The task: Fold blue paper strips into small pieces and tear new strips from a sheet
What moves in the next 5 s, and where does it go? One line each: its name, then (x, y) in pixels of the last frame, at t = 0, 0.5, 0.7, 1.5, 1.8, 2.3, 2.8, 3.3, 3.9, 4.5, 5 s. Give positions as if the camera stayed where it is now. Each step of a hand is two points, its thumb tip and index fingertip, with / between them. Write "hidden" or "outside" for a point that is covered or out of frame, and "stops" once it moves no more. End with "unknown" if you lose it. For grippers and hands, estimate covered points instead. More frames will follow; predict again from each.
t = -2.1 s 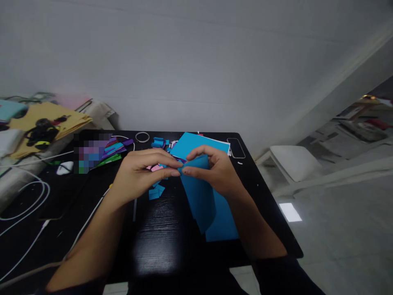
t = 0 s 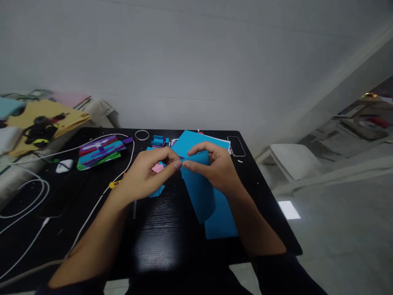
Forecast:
blue paper sheet with lengthwise crease: (198, 187) (196, 183) (196, 183) (194, 179) (189, 185) (184, 185) (175, 211) stops
left hand: (181, 162)/(178, 168) (176, 159)/(172, 166) (176, 159)/(172, 166) (173, 155)/(170, 161) (181, 157)/(180, 162) (160, 160)/(157, 166) (150, 201)/(149, 201) (172, 221)/(175, 215) (170, 226)/(177, 223) (168, 224)/(174, 224) (169, 222)/(179, 216)
right hand: (182, 163)/(187, 155) (194, 150)/(196, 152) (194, 150)/(196, 152) (190, 151)/(192, 154) (179, 162)/(180, 163) (194, 180)/(194, 183) (193, 199)/(192, 202) (187, 208)/(184, 208) (185, 225)/(181, 228) (183, 216)/(179, 210) (191, 210)/(186, 202)

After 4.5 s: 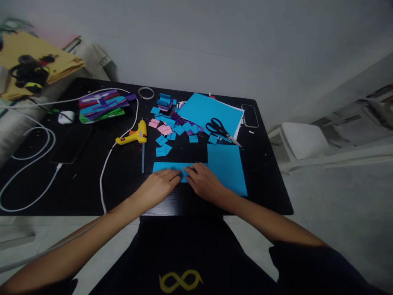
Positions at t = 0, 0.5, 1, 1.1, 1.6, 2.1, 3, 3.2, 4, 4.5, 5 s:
left hand: (174, 181)/(179, 181) (175, 179)/(184, 175) (179, 175)/(188, 168) (183, 174)/(189, 164) (166, 176)/(161, 163) (164, 176)/(160, 163) (201, 181)/(204, 168) (193, 180)/(194, 167) (165, 179)/(165, 166) stops
right hand: (188, 175)/(184, 170) (196, 171)/(191, 164) (203, 171)/(201, 163) (203, 171)/(201, 163) (203, 171)/(202, 163) (175, 174)/(170, 163) (209, 170)/(205, 163) (210, 170)/(205, 163) (169, 164)/(170, 166) (191, 161)/(193, 165) (206, 161)/(208, 167)

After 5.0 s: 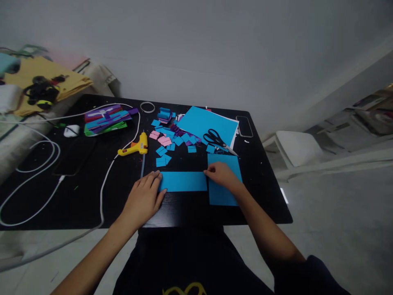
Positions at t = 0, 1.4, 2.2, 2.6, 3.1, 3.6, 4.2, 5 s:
left hand: (165, 189)/(163, 176) (151, 172)/(148, 180) (169, 186)/(172, 175) (166, 187)/(166, 175) (165, 193)/(164, 175) (165, 190)/(165, 176) (166, 191)/(165, 177) (168, 199)/(166, 176)
right hand: (204, 171)/(207, 176) (204, 171)/(207, 176) (191, 183)/(185, 176) (200, 181)/(195, 174) (200, 192)/(194, 178) (200, 188)/(195, 174) (200, 185)/(195, 176) (200, 180)/(193, 174)

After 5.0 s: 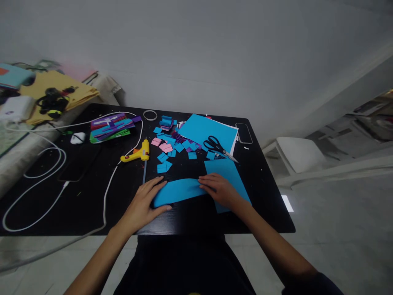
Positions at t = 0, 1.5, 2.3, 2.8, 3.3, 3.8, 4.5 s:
blue paper sheet with lengthwise crease: (179, 190) (179, 189) (180, 184) (183, 191) (189, 203) (177, 192) (176, 191)
left hand: (169, 206)/(167, 182) (159, 185)/(155, 181) (161, 190)/(159, 181) (163, 193)/(165, 192) (161, 189)/(162, 194) (154, 182)/(154, 178) (166, 198)/(177, 186)
right hand: (201, 186)/(194, 180) (200, 181)/(209, 189) (200, 186)/(200, 176) (199, 186)/(198, 179) (189, 191)/(187, 194) (199, 179)/(197, 174) (181, 197)/(176, 186)

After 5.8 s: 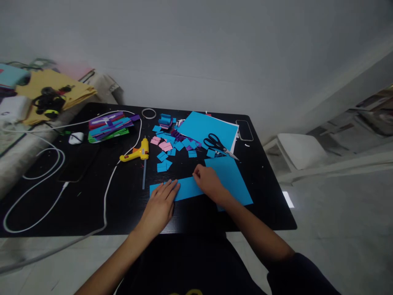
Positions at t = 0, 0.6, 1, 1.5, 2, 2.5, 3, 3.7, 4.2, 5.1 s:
blue paper sheet with lengthwise crease: (179, 189) (178, 190) (179, 189) (179, 191) (180, 191) (177, 190) (176, 192) (182, 193) (182, 190) (179, 203)
left hand: (170, 198)/(182, 185) (169, 199)/(183, 184) (170, 198)/(182, 185) (184, 185)/(185, 185) (173, 180)/(169, 187) (154, 182)/(151, 191) (153, 186)/(151, 190) (182, 201)/(183, 185) (180, 198)/(173, 184) (181, 194)/(177, 202)
right hand: (194, 173)/(194, 174) (182, 177)/(182, 179) (203, 172)/(203, 173) (192, 183)/(192, 183) (192, 184)/(192, 185) (192, 184)/(192, 185) (194, 195)/(190, 185) (197, 191)/(192, 188) (200, 188)/(197, 180) (195, 176)/(198, 173)

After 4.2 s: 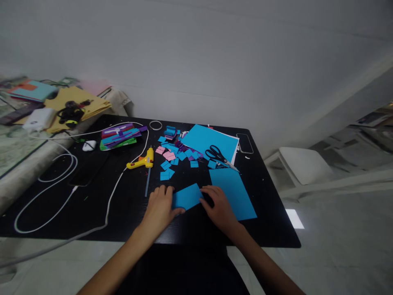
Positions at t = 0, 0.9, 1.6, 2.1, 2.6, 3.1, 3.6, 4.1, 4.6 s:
blue paper sheet with lengthwise crease: (183, 199) (180, 211) (200, 213) (191, 219) (191, 222) (190, 222) (190, 224) (192, 226) (188, 207)
left hand: (181, 207)/(175, 193) (183, 202)/(179, 210) (190, 195)/(186, 179) (184, 188)/(183, 188) (188, 188)/(188, 191) (188, 184)/(187, 188) (189, 183)/(188, 185) (189, 181)/(189, 186) (186, 180)/(188, 173)
right hand: (201, 198)/(198, 190) (196, 185)/(200, 182) (195, 182)/(191, 182) (190, 186)/(189, 185) (190, 188)/(189, 188) (191, 184)/(190, 186) (192, 183)/(191, 185) (193, 182)/(192, 183) (194, 176)/(192, 174)

